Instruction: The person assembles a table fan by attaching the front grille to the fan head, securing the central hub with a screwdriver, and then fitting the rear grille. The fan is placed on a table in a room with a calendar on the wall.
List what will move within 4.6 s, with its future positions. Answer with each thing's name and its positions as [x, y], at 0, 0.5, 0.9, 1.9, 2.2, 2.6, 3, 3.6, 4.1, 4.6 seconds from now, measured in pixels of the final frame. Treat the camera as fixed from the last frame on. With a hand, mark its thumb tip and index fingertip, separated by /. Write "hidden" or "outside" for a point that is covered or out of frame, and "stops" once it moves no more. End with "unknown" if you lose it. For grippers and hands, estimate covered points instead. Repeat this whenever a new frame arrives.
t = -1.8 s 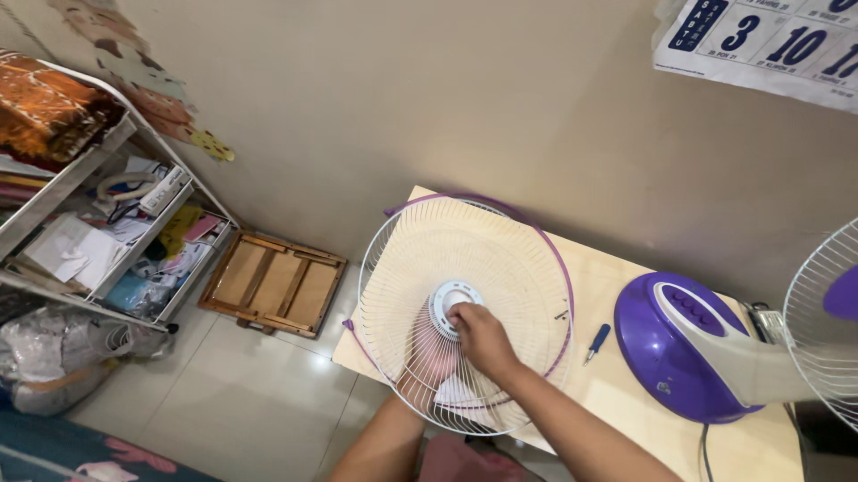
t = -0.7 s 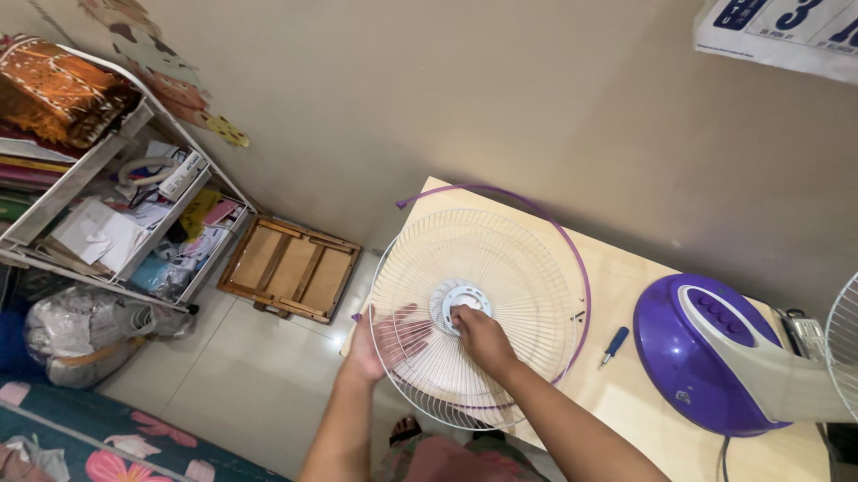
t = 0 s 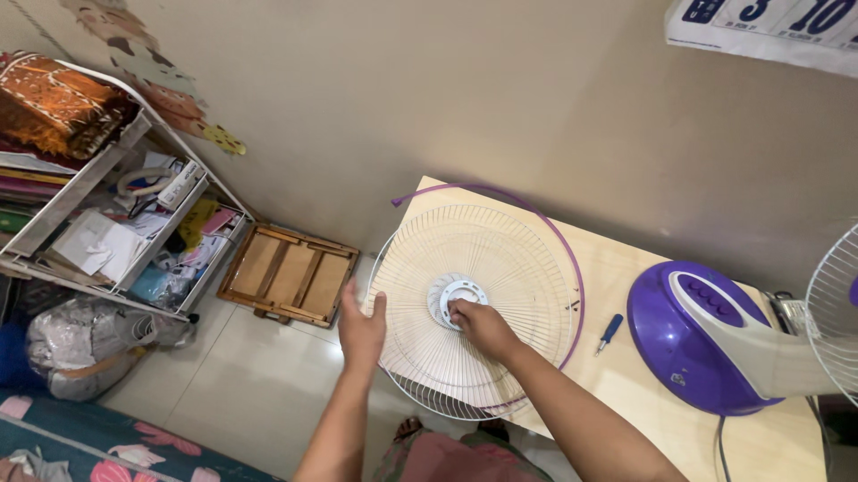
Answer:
white wire fan grille with hub: [465, 305] [469, 305] [466, 302] [457, 300] [453, 298] [447, 294] [451, 299] stops
small dark screw: [566, 308] [566, 308] [562, 303] [552, 290] [547, 286] [541, 273] [542, 275] [502, 276] [469, 277] [467, 277]
left hand: [383, 291]/[352, 274] [463, 306]/[444, 271] [454, 304]/[434, 273] [465, 313]/[444, 275] [473, 319]/[446, 275] [472, 315]/[445, 270] [475, 321]/[447, 275] stops
right hand: [454, 319]/[454, 315] [495, 310]/[497, 306] [537, 302]/[537, 300] [545, 291]/[543, 289] [539, 287]/[539, 286] [532, 273]/[532, 275] [535, 277]/[534, 279] [538, 274]/[536, 270] [471, 284]/[470, 275] [470, 283]/[469, 277]

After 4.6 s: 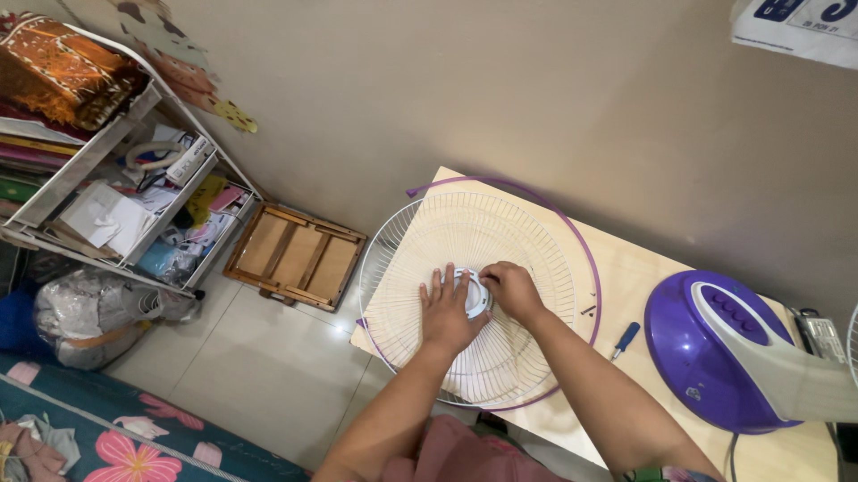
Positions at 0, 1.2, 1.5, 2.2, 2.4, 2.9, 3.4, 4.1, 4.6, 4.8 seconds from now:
small dark screw: [481, 276] [475, 277] hidden hidden hidden hidden hidden hidden hidden [464, 270]
small dark screw: [593, 295] [593, 295] [593, 295] [593, 295] [593, 295] [593, 295] [593, 295] [585, 282] [579, 273] [577, 269]
right hand: [482, 282]/[482, 276] [483, 283]/[477, 279] [485, 282]/[481, 283] [483, 286]/[487, 286] [487, 283]/[477, 278] [489, 285]/[481, 281] [502, 281]/[494, 266] [588, 294]/[584, 294] [595, 291]/[592, 292] [572, 270]/[577, 268]

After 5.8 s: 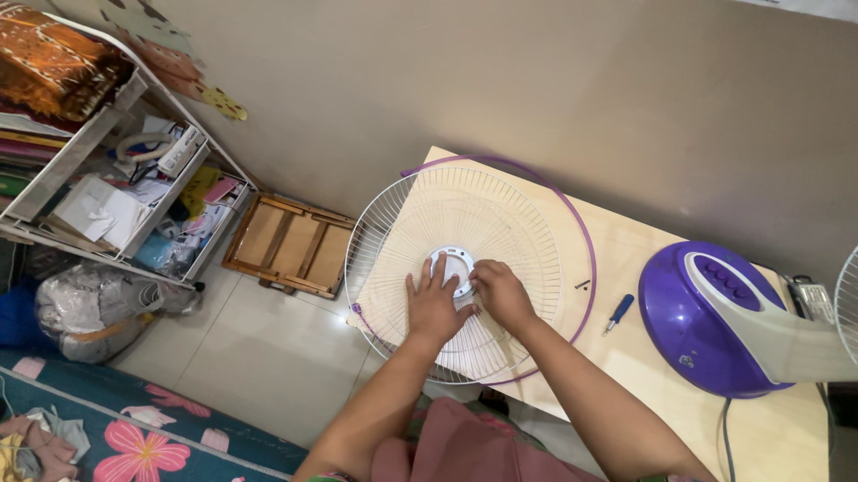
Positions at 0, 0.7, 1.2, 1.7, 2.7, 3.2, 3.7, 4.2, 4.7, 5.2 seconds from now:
left hand: [474, 313]/[456, 278] [480, 311]/[460, 279] [482, 311]/[462, 277] [484, 314]/[464, 275] [473, 322]/[460, 275] [476, 319]/[459, 276] [478, 320]/[459, 275] [472, 314]/[458, 273] [464, 298]/[461, 268] [477, 317]/[459, 273]
right hand: [476, 284]/[475, 278] [483, 279]/[477, 266] [483, 280]/[484, 275] [481, 295]/[474, 291] [477, 303]/[476, 300] [470, 295]/[464, 291] [468, 299]/[466, 292] [467, 295]/[464, 289] [473, 299]/[466, 284] [475, 309]/[468, 293]

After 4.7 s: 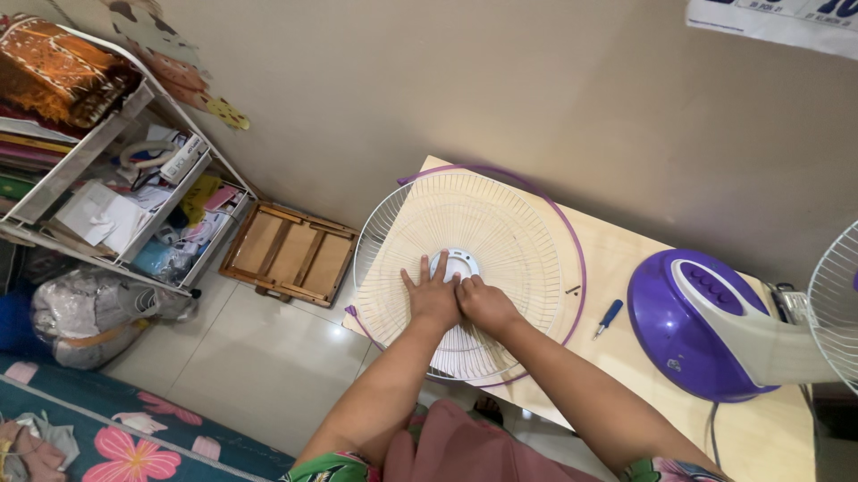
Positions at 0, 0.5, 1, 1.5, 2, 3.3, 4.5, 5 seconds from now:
small dark screw: [575, 293] [575, 293] [575, 293] [575, 293] [575, 293] hidden [437, 277] [435, 272]
left hand: [461, 301]/[459, 272] [475, 319]/[457, 277] [475, 318]/[457, 276] [466, 314]/[458, 275] [463, 305]/[459, 276] [477, 315]/[452, 274] [449, 302]/[427, 263] [443, 294]/[428, 261]
right hand: [471, 302]/[464, 288] [473, 311]/[466, 296] [469, 307]/[461, 296] [470, 304]/[467, 296] [470, 300]/[468, 294] [599, 277]/[603, 276] [438, 280]/[440, 279] [442, 282]/[440, 274]

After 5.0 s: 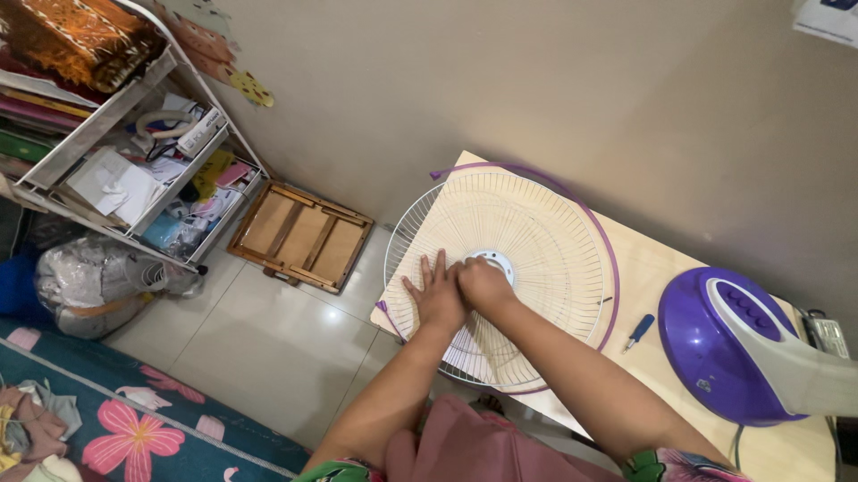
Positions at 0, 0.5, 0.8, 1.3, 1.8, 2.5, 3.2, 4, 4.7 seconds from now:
blue-handled screwdriver: [638, 332] [638, 332] [638, 332] [638, 332] [638, 332] [652, 343] [633, 293] [526, 306] [511, 303]
left hand: [471, 295]/[458, 260] [477, 305]/[460, 263] [476, 308]/[457, 262] [473, 308]/[455, 264] [482, 302]/[459, 261] [512, 313]/[505, 280] [491, 292]/[488, 285] [485, 295]/[475, 290] [486, 298]/[478, 295]
right hand: [469, 283]/[467, 274] [474, 301]/[465, 274] [474, 304]/[463, 269] [470, 292]/[466, 276] [515, 287]/[518, 279] [643, 343]/[664, 350] [620, 300]/[639, 285] [517, 307]/[527, 297] [509, 307]/[509, 296]

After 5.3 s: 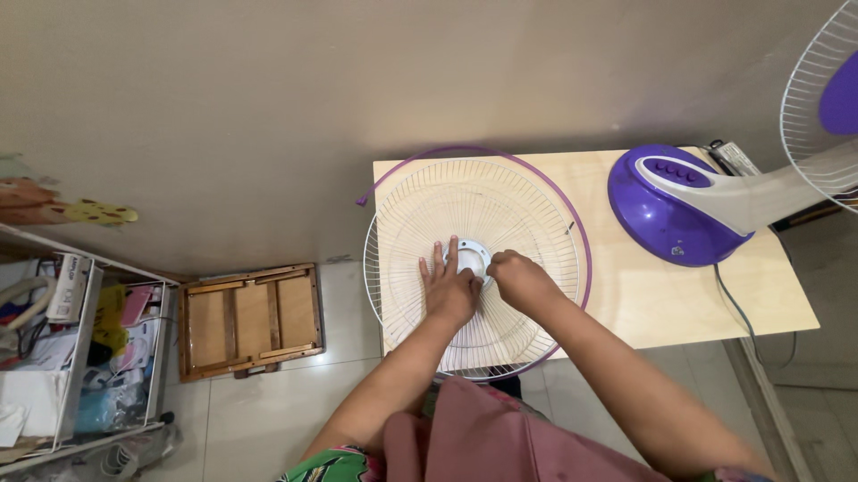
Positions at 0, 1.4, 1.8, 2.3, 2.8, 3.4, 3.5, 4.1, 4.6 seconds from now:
right hand: [504, 277]/[492, 277] [500, 276]/[505, 271] [493, 286]/[506, 270] [500, 273]/[508, 280] [500, 281]/[510, 282] [501, 283]/[506, 271] [500, 275]/[497, 272] [497, 287]/[501, 273] [493, 273]/[500, 266]

